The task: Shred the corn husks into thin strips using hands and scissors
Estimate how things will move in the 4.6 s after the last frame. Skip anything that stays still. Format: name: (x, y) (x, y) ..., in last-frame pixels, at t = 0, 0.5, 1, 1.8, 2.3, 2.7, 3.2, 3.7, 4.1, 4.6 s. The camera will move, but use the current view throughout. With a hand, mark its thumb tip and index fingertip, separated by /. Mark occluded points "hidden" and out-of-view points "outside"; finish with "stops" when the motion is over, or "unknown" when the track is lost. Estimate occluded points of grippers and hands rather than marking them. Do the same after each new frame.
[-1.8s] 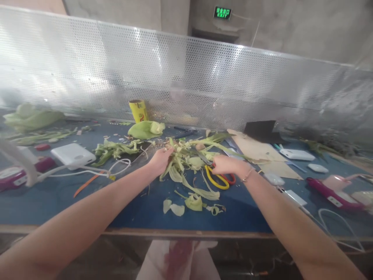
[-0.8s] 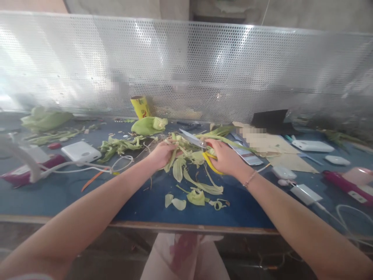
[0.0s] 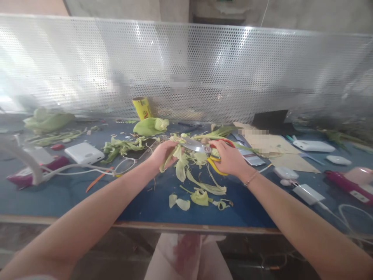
left hand: (178, 144)/(178, 143) (176, 141)/(177, 139) (180, 145)/(181, 143) (181, 145)/(183, 143) (182, 146)/(184, 144) (183, 148)/(185, 146) (180, 145)/(182, 143) stops

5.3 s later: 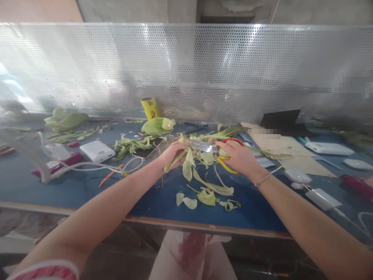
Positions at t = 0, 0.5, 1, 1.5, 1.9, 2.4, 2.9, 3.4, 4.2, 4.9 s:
scissors with yellow and red handles: (217, 150) (217, 150) (219, 148) (217, 149) (217, 147) (217, 148) (216, 151) (218, 154) (221, 151) (216, 167)
pale green corn husk piece: (178, 154) (178, 154) (180, 150) (182, 150) (182, 148) (183, 148) (183, 148) (184, 149) (182, 150) (180, 151)
right hand: (218, 157)/(215, 142) (219, 156)/(216, 143) (218, 155)/(218, 142) (219, 155)/(217, 141) (221, 154)/(218, 140) (221, 155)/(217, 141) (218, 156)/(216, 146) (220, 158)/(219, 154) (220, 152)/(221, 147) (215, 169)/(212, 164)

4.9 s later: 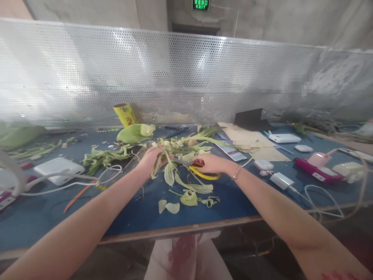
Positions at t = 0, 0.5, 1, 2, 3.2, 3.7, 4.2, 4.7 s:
scissors with yellow and red handles: (197, 169) (200, 168) (200, 168) (200, 170) (197, 157) (198, 159) (197, 161) (197, 162)
left hand: (164, 148)/(164, 147) (165, 148)/(164, 147) (165, 148)/(164, 147) (171, 149)/(170, 148) (165, 147)/(167, 144) (162, 148)/(167, 143) (165, 150)/(170, 146) (169, 153)/(175, 147)
right hand: (197, 171)/(193, 166) (230, 144)/(226, 144) (233, 148)/(227, 144) (203, 172)/(205, 167) (193, 166)/(193, 154) (195, 169)/(192, 155) (194, 172)/(190, 157) (194, 168)/(189, 157)

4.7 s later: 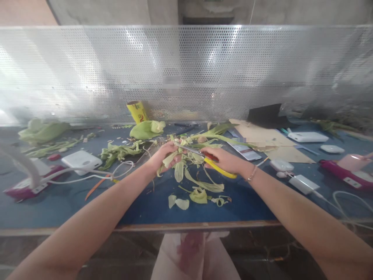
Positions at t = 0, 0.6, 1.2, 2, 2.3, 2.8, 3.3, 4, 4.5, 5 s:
scissors with yellow and red handles: (207, 159) (209, 159) (207, 158) (208, 157) (209, 157) (208, 157) (209, 157) (211, 153) (211, 151) (209, 153)
left hand: (179, 149)/(184, 143) (179, 148)/(183, 143) (179, 147)/(183, 142) (179, 145)/(181, 143) (180, 145)/(180, 142) (183, 148)/(180, 144) (185, 148)/(181, 144) (184, 148)/(181, 144) (182, 148)/(180, 145) (177, 144)/(177, 146)
right hand: (204, 165)/(199, 154) (205, 167)/(198, 154) (203, 162)/(199, 152) (204, 164)/(199, 155) (206, 164)/(201, 154) (203, 163)/(199, 154) (203, 162)/(200, 155) (207, 156)/(207, 152) (207, 155)/(206, 146) (205, 157)/(205, 148)

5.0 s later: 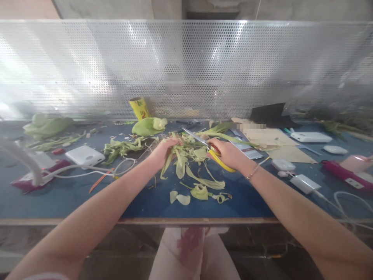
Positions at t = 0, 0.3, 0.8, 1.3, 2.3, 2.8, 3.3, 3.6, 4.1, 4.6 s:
scissors with yellow and red handles: (211, 151) (209, 153) (201, 153) (202, 153) (211, 151) (216, 138) (207, 149) (202, 155) stops
pale green corn husk piece: (172, 151) (174, 149) (177, 150) (182, 152) (193, 162) (186, 143) (170, 132) (169, 130) (177, 135) (179, 136)
left hand: (179, 141)/(179, 143) (183, 144)/(179, 144) (187, 141)/(182, 145) (191, 143)/(190, 146) (198, 159)/(198, 162) (189, 146)/(182, 148) (173, 134)/(169, 138) (173, 133)/(169, 138) (182, 139)/(178, 145) (184, 138)/(180, 145)
right hand: (207, 155)/(207, 145) (205, 157)/(205, 148) (194, 161)/(197, 147) (202, 157)/(198, 145) (201, 156)/(203, 144) (206, 145)/(210, 137) unknown

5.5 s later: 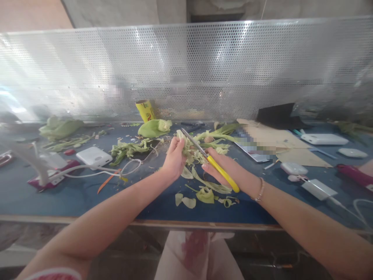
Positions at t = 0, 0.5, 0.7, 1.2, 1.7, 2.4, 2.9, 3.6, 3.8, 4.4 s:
pale green corn husk piece: (181, 137) (176, 132) (176, 132) (183, 136) (183, 136) (179, 134) (186, 137) stops
left hand: (187, 138)/(182, 145) (181, 134)/(178, 142) (180, 134)/(178, 142) (187, 138)/(185, 145) (188, 138)/(184, 146) (186, 137)/(181, 143) (192, 141)/(188, 147) (193, 142)/(190, 149) (193, 142)/(189, 149) (191, 141)/(187, 147)
right hand: (200, 166)/(205, 160) (198, 172)/(204, 158) (198, 173)/(203, 158) (198, 169)/(202, 160) (201, 163)/(204, 162) (204, 163)/(205, 154) (202, 165)/(202, 156) (203, 161)/(207, 162) stops

